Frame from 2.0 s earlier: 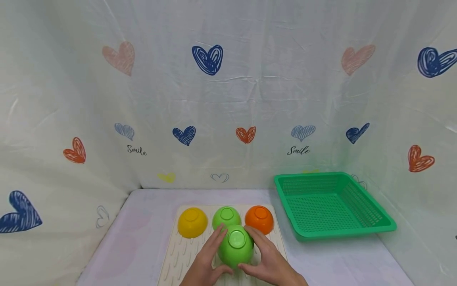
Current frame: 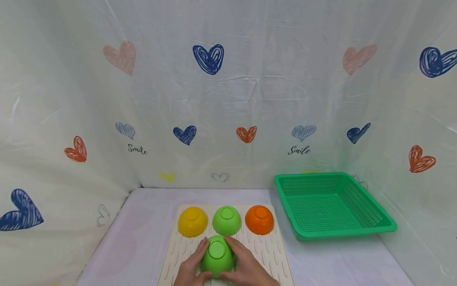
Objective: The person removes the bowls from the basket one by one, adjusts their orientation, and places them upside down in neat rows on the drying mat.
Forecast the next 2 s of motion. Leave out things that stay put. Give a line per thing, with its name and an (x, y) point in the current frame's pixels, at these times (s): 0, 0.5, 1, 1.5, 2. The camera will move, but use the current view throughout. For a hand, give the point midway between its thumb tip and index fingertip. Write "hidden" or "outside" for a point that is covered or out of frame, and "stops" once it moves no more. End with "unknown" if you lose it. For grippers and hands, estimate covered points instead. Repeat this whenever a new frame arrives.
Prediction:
green plastic bowl: (217, 256) (208, 260) (197, 261) (191, 259) (188, 258)
left hand: (209, 261) (200, 264) (189, 265) (182, 265) (178, 264)
right hand: (217, 258) (206, 263) (196, 262) (190, 262) (185, 261)

